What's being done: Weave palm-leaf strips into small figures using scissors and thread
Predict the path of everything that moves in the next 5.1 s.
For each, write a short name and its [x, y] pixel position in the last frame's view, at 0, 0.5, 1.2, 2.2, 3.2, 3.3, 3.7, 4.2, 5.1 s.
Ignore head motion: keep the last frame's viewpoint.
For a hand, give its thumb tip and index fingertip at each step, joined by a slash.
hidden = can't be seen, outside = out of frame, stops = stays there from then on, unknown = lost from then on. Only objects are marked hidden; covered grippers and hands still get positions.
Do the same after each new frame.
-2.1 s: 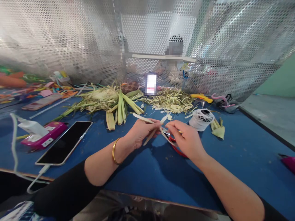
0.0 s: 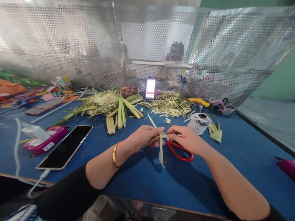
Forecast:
woven palm-leaf strips: [161, 136] [157, 125] [165, 126] [166, 145] [159, 130] [159, 130] [157, 129] [158, 131] [154, 129]
left hand: [167, 129]/[164, 141] [163, 125]/[161, 132] [156, 121]/[161, 128] [170, 149]/[171, 154] [162, 134]/[165, 131] [164, 135]/[166, 130] [164, 133]/[164, 128] [166, 135]/[166, 130] [158, 127]/[154, 124]
right hand: [167, 134]/[168, 139] [176, 122]/[173, 122] [170, 126]/[168, 130] [162, 132]/[167, 137] [169, 131]/[167, 133] [169, 132]/[167, 133] [164, 136]/[161, 138] [163, 135]/[162, 138] [162, 138]/[156, 137]

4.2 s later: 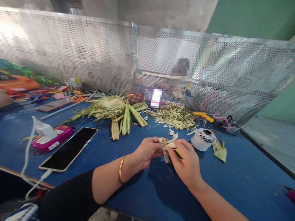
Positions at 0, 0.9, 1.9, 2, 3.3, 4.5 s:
left hand: [171, 148]/[171, 143] [163, 138]/[159, 135] [175, 151]/[172, 150] [172, 147]/[169, 148] [164, 140]/[168, 139] [171, 145]/[169, 147]
right hand: [168, 148]/[166, 150] [167, 150]/[160, 148] [170, 143]/[175, 151] [170, 142]/[173, 149] [180, 142]/[176, 141] [172, 143]/[175, 152]

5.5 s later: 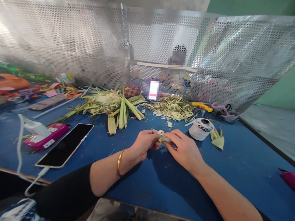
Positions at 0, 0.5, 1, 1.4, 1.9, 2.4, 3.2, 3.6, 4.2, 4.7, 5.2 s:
woven palm-leaf strips: [162, 136] [164, 136] [165, 137] [165, 138] [166, 139] [167, 141] [168, 146] [168, 147] [166, 147] [170, 153] [166, 139]
left hand: [162, 136]/[161, 137] [163, 136]/[163, 138] [165, 138]/[165, 136] [165, 140]/[162, 137] [166, 141]/[163, 140] [167, 142]/[165, 136] [167, 147]/[167, 137] [169, 150]/[170, 151] [175, 145]/[169, 153] [177, 157]/[174, 161] [172, 141]/[167, 147]
right hand: [165, 141]/[162, 137] [170, 138]/[164, 137] [170, 137]/[169, 142] [170, 138]/[169, 142] [167, 138]/[168, 138] [167, 140]/[163, 138] [168, 144]/[166, 145] [168, 139]/[169, 145] [167, 134]/[168, 141] [170, 130]/[169, 137] [168, 134]/[169, 140]

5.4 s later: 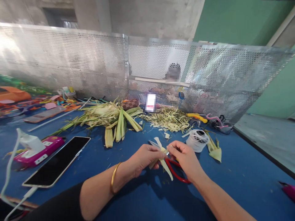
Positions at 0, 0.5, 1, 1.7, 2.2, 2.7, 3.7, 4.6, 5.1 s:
woven palm-leaf strips: [164, 152] [160, 150] [159, 145] [158, 144] [156, 143] [162, 150] [167, 162] [161, 149] [159, 143]
left hand: [169, 156]/[165, 162] [166, 151]/[165, 155] [165, 150]/[164, 150] [162, 147]/[161, 147] [161, 143]/[158, 148] [168, 148]/[164, 157] [170, 167]/[163, 176] [166, 148]/[161, 153] [161, 147]/[164, 146]
right hand: [167, 146]/[169, 154] [174, 142]/[173, 141] [161, 157]/[157, 159] [166, 148]/[165, 150] [165, 149]/[169, 160] [167, 145]/[170, 152] [165, 149]/[167, 157] [161, 154]/[167, 165] [163, 156]/[156, 152]

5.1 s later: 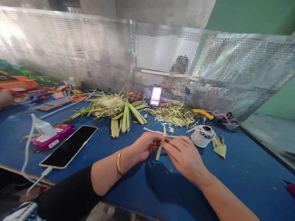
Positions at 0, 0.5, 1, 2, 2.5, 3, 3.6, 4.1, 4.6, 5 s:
woven palm-leaf strips: [164, 136] [164, 137] [163, 136] [169, 147] [164, 139] [165, 140] [168, 141] [163, 140] [169, 136] [170, 138]
left hand: [166, 139]/[168, 138] [170, 139]/[168, 140] [168, 137]/[166, 134] [176, 147]/[171, 152] [167, 138]/[167, 139] [168, 138]/[169, 140] [169, 142]/[171, 143] [167, 138]/[166, 138] [174, 148]/[176, 137] [165, 135]/[170, 135]
right hand: [168, 147]/[161, 144] [166, 153]/[161, 157] [169, 149]/[163, 145] [171, 138]/[175, 147] [168, 142]/[169, 147] [167, 145]/[167, 148] [171, 142]/[169, 147] [169, 140]/[169, 149] [172, 140]/[168, 139] [175, 138]/[171, 140]

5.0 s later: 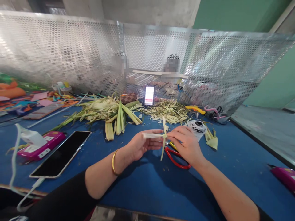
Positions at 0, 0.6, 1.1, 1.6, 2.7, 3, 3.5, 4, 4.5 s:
woven palm-leaf strips: [165, 136] [161, 143] [166, 155] [161, 142] [156, 133] [156, 133] [157, 133] [161, 137] [169, 148]
left hand: [159, 134]/[164, 133] [165, 139]/[165, 142] [171, 153]/[170, 161] [163, 138]/[166, 143] [154, 129]/[160, 133] [157, 134]/[157, 131] [158, 134]/[157, 130] [165, 136]/[163, 134] [169, 143]/[170, 145]
right hand: [169, 136]/[166, 138] [167, 137]/[165, 141] [164, 139]/[165, 144] [167, 137]/[165, 139] [164, 136]/[164, 145] [168, 134]/[169, 142] [176, 128]/[171, 128] [171, 130]/[169, 131] [169, 134]/[167, 136]

